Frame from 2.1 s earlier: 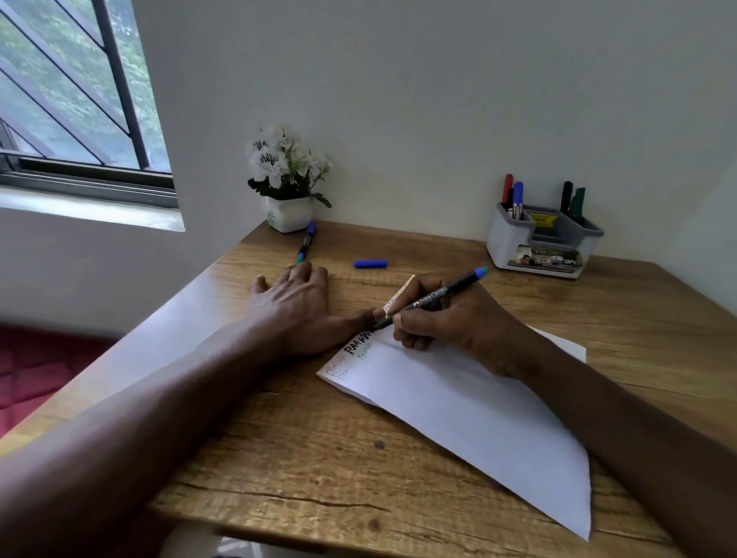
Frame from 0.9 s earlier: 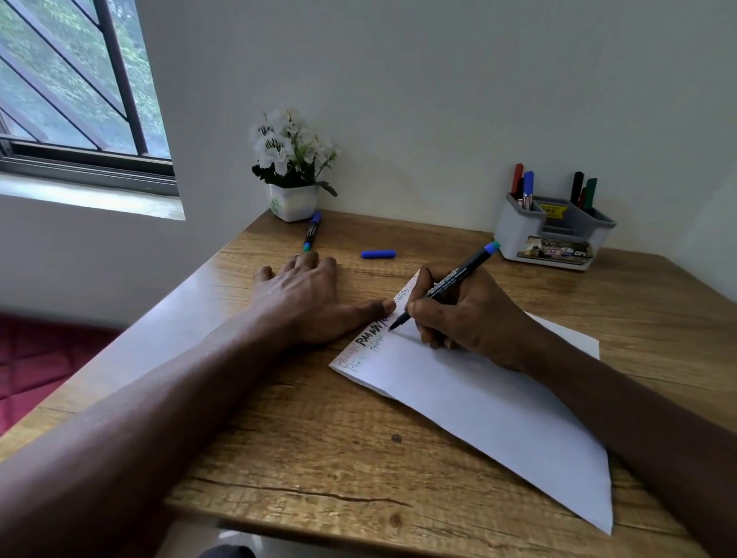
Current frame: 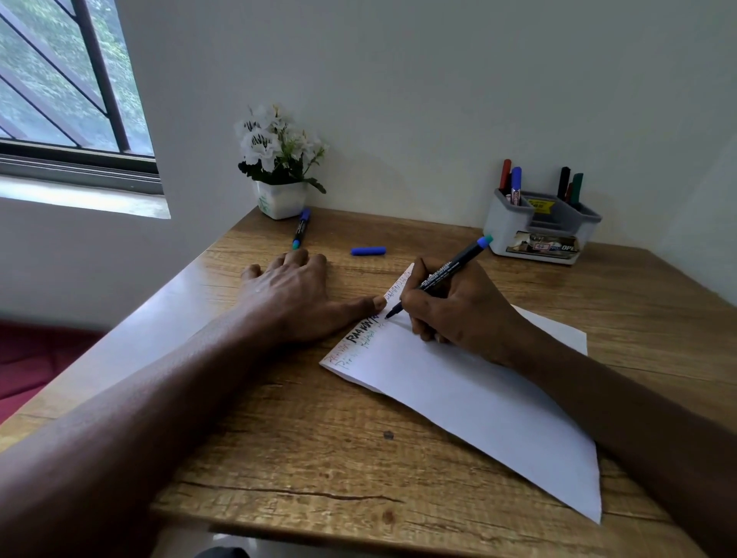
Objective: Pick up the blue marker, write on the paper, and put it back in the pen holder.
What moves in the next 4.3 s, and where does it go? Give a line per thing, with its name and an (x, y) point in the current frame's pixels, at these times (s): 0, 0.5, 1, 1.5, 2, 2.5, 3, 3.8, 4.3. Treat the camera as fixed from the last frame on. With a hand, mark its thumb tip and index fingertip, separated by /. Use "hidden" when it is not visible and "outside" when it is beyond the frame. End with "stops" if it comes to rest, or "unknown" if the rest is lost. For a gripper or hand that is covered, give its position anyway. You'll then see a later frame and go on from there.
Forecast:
black marker with blue end: (440, 276) (444, 272) (445, 271) (445, 270) (467, 255) (468, 258) (473, 254) (479, 251) (458, 258)
blue marker cap: (368, 251) (368, 251) (368, 251) (368, 251) (368, 251) (372, 251) (390, 246) (406, 247) (405, 249)
left hand: (383, 302)/(325, 262) (382, 302)/(325, 265) (382, 301)/(325, 263) (382, 302)/(325, 264) (377, 291)/(331, 256) (383, 258)/(378, 244) (398, 248)/(402, 252) (412, 254)/(414, 249) (412, 253)/(416, 253)
right hand: (401, 294)/(410, 300) (403, 289)/(414, 299) (405, 288)/(415, 297) (407, 287)/(416, 296) (429, 258)/(422, 270) (441, 238)/(416, 253) (440, 242)/(415, 246) (448, 225)/(436, 246) (457, 236)/(445, 250)

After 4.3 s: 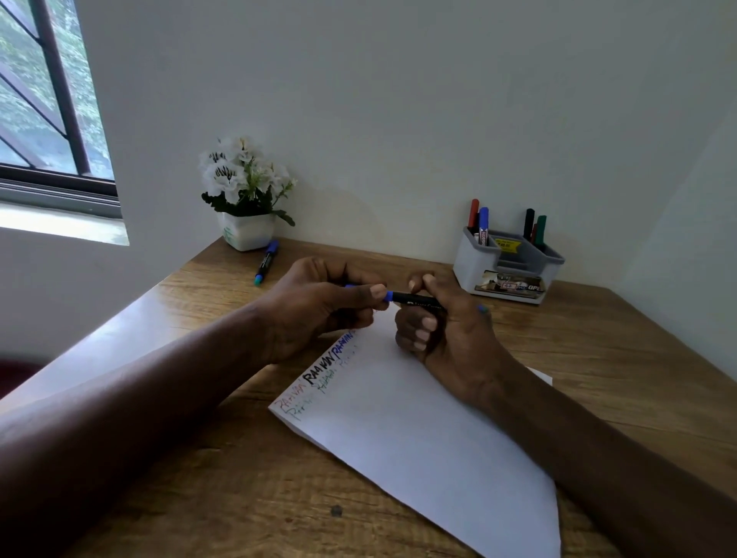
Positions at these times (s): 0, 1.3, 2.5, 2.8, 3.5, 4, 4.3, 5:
black marker with blue end: (424, 301) (578, 204) (549, 238) (543, 245) stops
blue marker cap: (368, 291) (610, 181) (555, 223) (545, 231) stops
black marker with blue and teal end: (266, 263) (266, 263) (266, 263) (266, 263) (263, 269) (382, 236) (399, 282) (396, 293)
blue marker cap: (272, 247) (272, 247) (272, 247) (272, 247) (310, 259) (349, 270) (354, 295) (361, 300)
left hand: (375, 296)/(380, 295) (382, 326)/(376, 297) (385, 310)/(375, 301) (334, 356)/(328, 310) (331, 354)/(325, 312) (329, 345)/(328, 297) (384, 307)/(376, 275) (369, 285)/(372, 305)
right hand: (422, 278)/(409, 293) (574, 205)/(633, 157) (521, 247)/(518, 212) (405, 278)/(394, 274) (278, 249)/(251, 242) (374, 231)/(382, 226) (404, 264)/(400, 273) (403, 274)/(386, 288)

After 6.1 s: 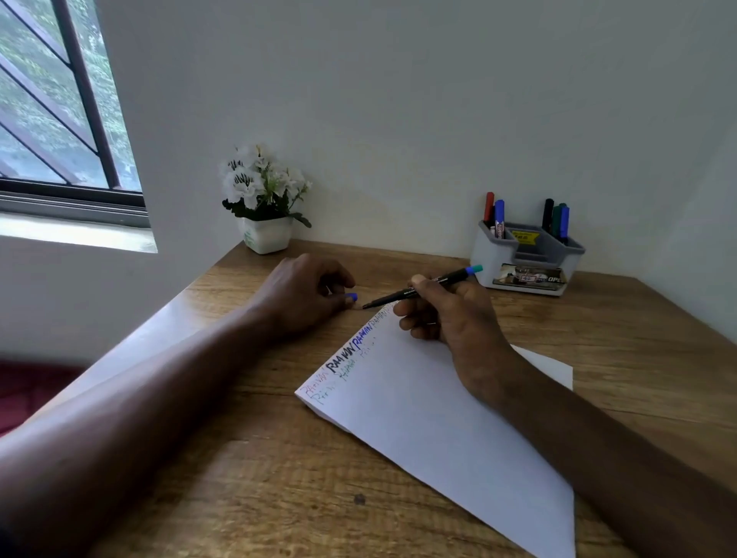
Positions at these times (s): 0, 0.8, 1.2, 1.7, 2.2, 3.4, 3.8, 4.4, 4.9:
black marker with blue and teal end: (424, 288) (449, 298) (446, 315) (420, 292) stops
left hand: (353, 298)/(353, 280) (362, 333)/(312, 282) (357, 335)/(314, 285) (357, 336)/(315, 284) (356, 336)/(317, 287) (356, 337)/(320, 293) stops
right hand: (415, 275)/(408, 287) (409, 287)/(395, 303) (404, 321)/(395, 317) (390, 320)/(392, 330) (384, 326)/(388, 330) (387, 326)/(390, 328) (387, 321)/(388, 327) (390, 317)/(395, 326) (390, 317)/(393, 323)

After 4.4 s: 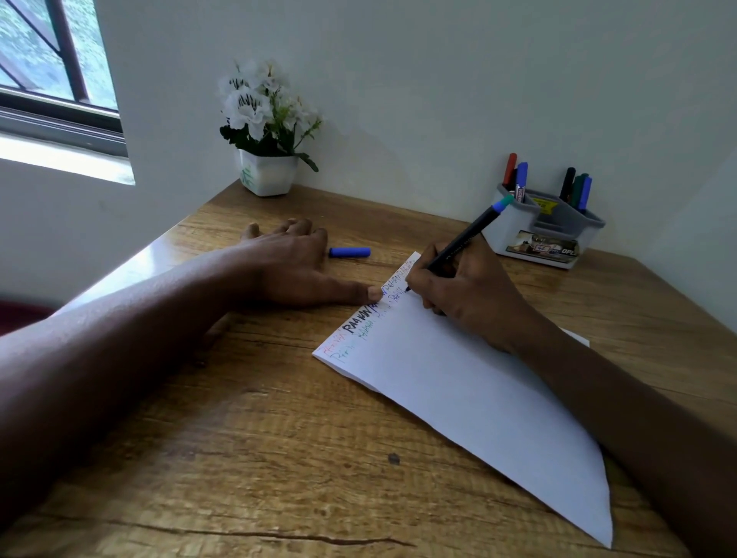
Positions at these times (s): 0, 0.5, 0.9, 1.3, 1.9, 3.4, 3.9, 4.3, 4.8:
black marker with blue and teal end: (461, 242) (459, 243) (496, 237) (491, 247) (483, 247) (466, 229) (541, 205) (567, 131) (519, 185)
blue marker cap: (349, 252) (349, 252) (349, 252) (350, 252) (373, 231) (404, 219) (564, 160) (592, 92) (526, 165)
left hand: (381, 290)/(329, 244) (382, 289)/(329, 245) (384, 282)/(338, 245) (363, 258)/(364, 241) (379, 231)/(386, 231) (394, 236)/(395, 222) (391, 271)/(360, 234) (385, 273)/(360, 236) (387, 279)/(361, 236)
right hand: (411, 274)/(417, 284) (411, 273)/(414, 281) (438, 249)/(432, 254) (454, 231)/(424, 237) (463, 239)/(434, 234) (464, 206)/(425, 218) (538, 197)/(572, 158) (561, 132)/(617, 63) (510, 183)/(536, 144)

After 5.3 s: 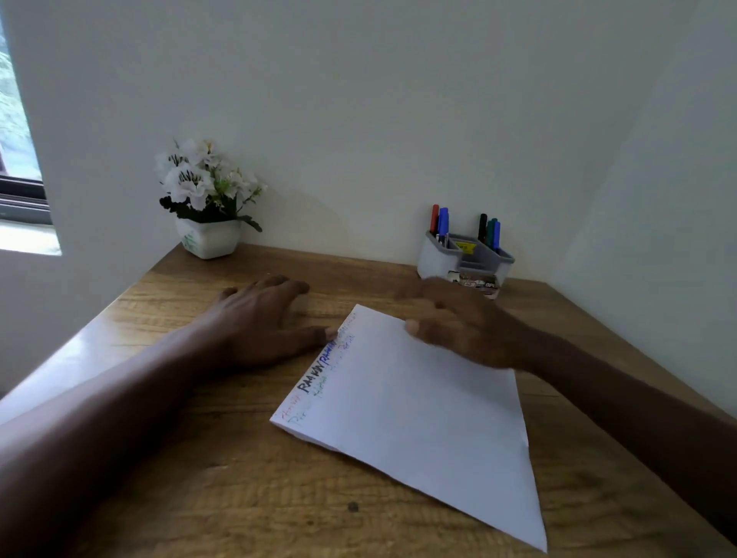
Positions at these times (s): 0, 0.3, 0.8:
white sheet of paper: (417, 408) (431, 406) (407, 377)
left hand: (337, 329)/(311, 285) (449, 393)/(414, 324) (434, 459)/(413, 371)
right hand: (409, 324)/(392, 294) (428, 379)/(414, 333) (442, 404)/(449, 352)

